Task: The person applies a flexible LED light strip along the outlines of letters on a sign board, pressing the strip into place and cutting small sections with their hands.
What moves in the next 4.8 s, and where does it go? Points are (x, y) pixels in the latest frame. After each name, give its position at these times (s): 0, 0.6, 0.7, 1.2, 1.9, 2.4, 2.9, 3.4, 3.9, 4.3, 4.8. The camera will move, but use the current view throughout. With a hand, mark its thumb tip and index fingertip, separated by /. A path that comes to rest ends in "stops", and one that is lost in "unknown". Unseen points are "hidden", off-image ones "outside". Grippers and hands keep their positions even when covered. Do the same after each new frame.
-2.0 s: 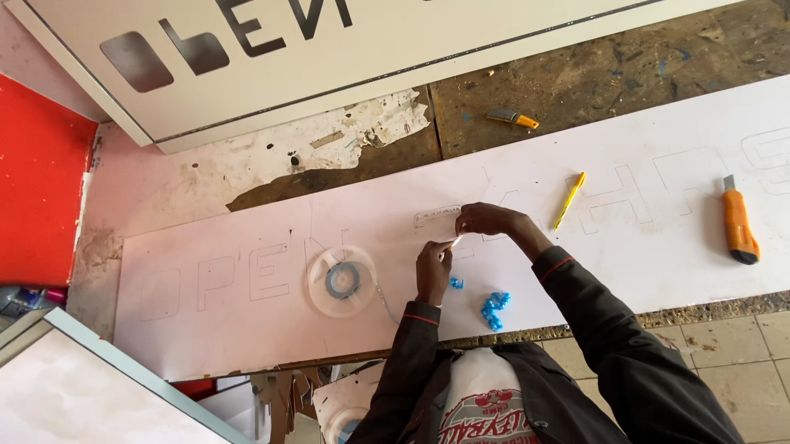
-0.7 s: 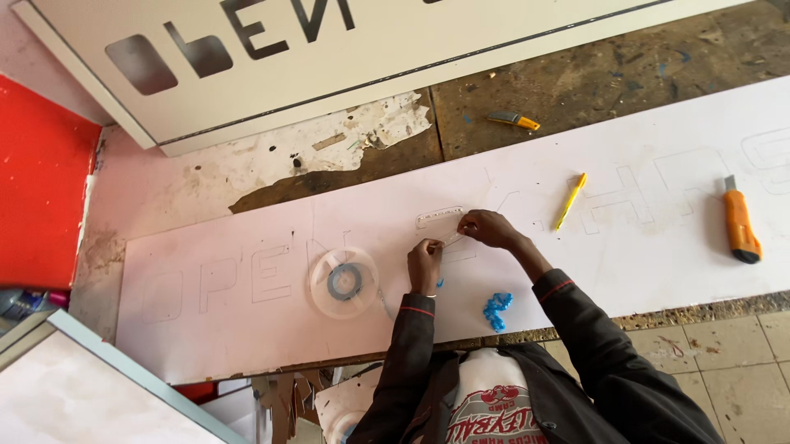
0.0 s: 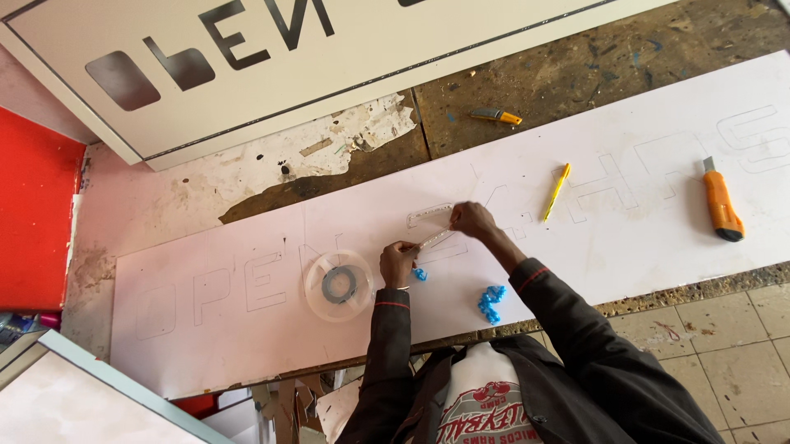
white flexible LED strip: (434, 239) (432, 241) (431, 242) (422, 247) (413, 262) (421, 252) (421, 257) (417, 257) (421, 250) (427, 247) (418, 251)
blue adhesive backing ribbon: (420, 273) (420, 273) (420, 273) (420, 273) (402, 309) (409, 313) (455, 326) (442, 323) stops
left hand: (422, 246)/(420, 249) (419, 250)/(417, 253) (420, 250)/(418, 253) (415, 255)/(411, 257) (404, 299)/(407, 307) (420, 249)/(417, 246) (419, 255)/(411, 247) (413, 254)/(408, 247) (415, 250)/(418, 249) (421, 253)/(421, 256) (420, 250)/(416, 256)
right hand: (451, 228)/(451, 224) (453, 236)/(450, 231) (449, 244)/(449, 230) (420, 270)/(428, 241) (413, 257)/(409, 266) (412, 262)/(414, 274) (445, 298)/(451, 306) (413, 266)/(420, 269) (415, 268)/(417, 271) (435, 256)/(435, 246) (433, 261)/(425, 246)

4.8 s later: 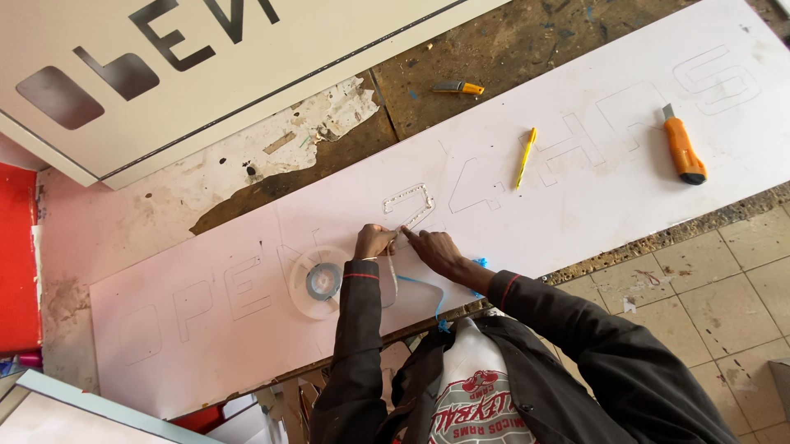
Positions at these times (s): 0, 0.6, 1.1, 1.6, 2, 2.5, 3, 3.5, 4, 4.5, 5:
white flexible LED strip: (397, 233) (389, 241) (393, 256) (389, 256) (390, 250) (396, 245) (398, 240) (393, 254) (396, 247) stops
left hand: (399, 232)/(397, 239) (389, 237)/(389, 235) (396, 243)/(398, 245) (387, 238)/(388, 240) (391, 241)/(394, 247) (396, 242)/(400, 247) (397, 242)/(402, 246) (393, 239)/(398, 245) (398, 245)/(402, 255) stops
right hand: (414, 241)/(403, 227) (395, 238)/(394, 232) (397, 233)/(400, 235) (397, 237)/(397, 233) (403, 241)/(396, 230) (393, 235)/(397, 232) stops

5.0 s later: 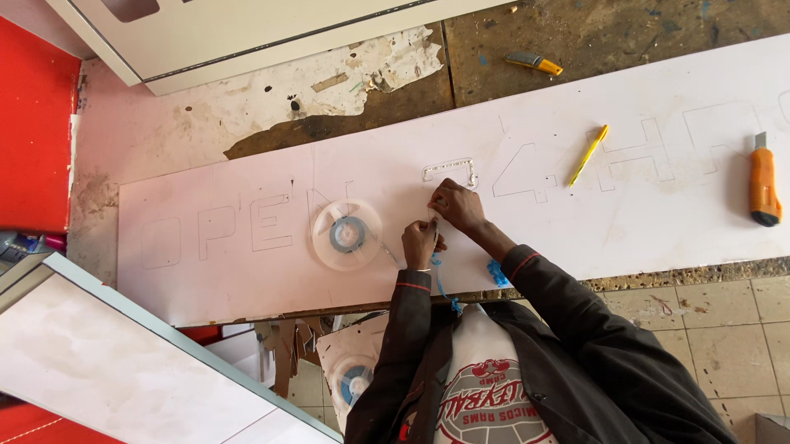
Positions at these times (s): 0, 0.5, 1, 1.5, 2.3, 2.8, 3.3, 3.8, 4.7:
white flexible LED strip: (436, 222) (435, 237) (439, 231) (440, 231) (433, 228) (445, 228) (447, 235) (445, 229) (440, 225)
white plastic LED reel: (347, 234) (347, 234) (347, 234) (363, 249) (295, 256) (255, 223) (224, 223) (223, 229) (230, 231)
blue adhesive backing ribbon: (441, 284) (441, 284) (441, 284) (464, 300) (435, 273) (432, 253) (425, 255) (476, 248) (449, 199)
left hand: (438, 220)/(439, 231) (445, 228)/(445, 245) (447, 256)/(440, 275) (358, 233)/(326, 227) (294, 242)/(269, 223) (290, 226)/(268, 211) (222, 204)/(206, 191) (257, 214)/(247, 214) (439, 216)/(437, 215)
right hand: (431, 206)/(434, 202) (436, 217)/(432, 211) (442, 239)/(438, 246) (443, 245)/(438, 252) (449, 235)/(446, 240) (458, 237)/(454, 243) (447, 246)/(447, 249) (446, 243)/(444, 249) (443, 235)/(445, 239)

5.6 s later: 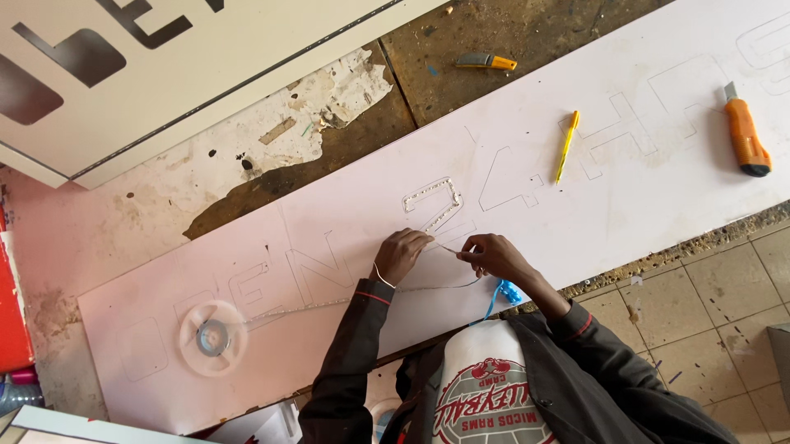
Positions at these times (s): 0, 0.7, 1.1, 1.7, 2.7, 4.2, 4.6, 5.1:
white flexible LED strip: (446, 248) (447, 248) (446, 246) (436, 262) (437, 268) (448, 248) (453, 240) (452, 238)
blue adhesive backing ribbon: (494, 298) (491, 298) (486, 301) hidden hidden (483, 290) stops
right hand: (459, 257)/(462, 259) (464, 256)/(467, 258) (456, 268)/(458, 273) (443, 288)/(440, 305) (445, 295)/(443, 312) (465, 247)/(465, 252) (472, 233)/(475, 236) (468, 226)/(478, 233)

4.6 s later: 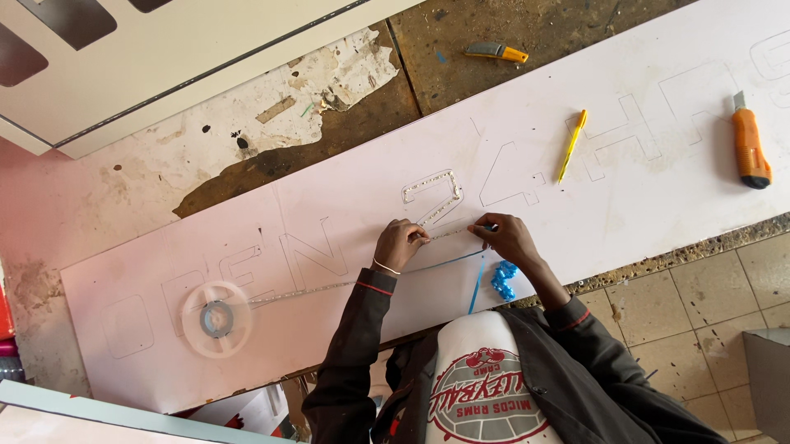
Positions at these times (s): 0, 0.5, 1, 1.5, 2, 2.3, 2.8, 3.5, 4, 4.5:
white flexible LED strip: (449, 233) (449, 230) (446, 229) (463, 226) (473, 224) stops
large orange utility knife: (748, 144) (748, 144) (748, 144) (748, 144) (748, 144) (748, 144) (745, 139) (491, 251) stops
left hand: (428, 243)/(426, 239) (427, 240)/(419, 235) (426, 239)/(419, 239) (445, 237)/(451, 231) (464, 242)/(470, 224) (461, 241)/(471, 221) (459, 239)/(466, 222) stops
right hand: (470, 227)/(473, 230) (466, 219)/(475, 227) (470, 219)/(478, 226) (477, 212)/(488, 222) (500, 171)/(510, 175) (498, 95)/(508, 90) (729, 137)/(754, 132) (478, 247)/(488, 253) stops

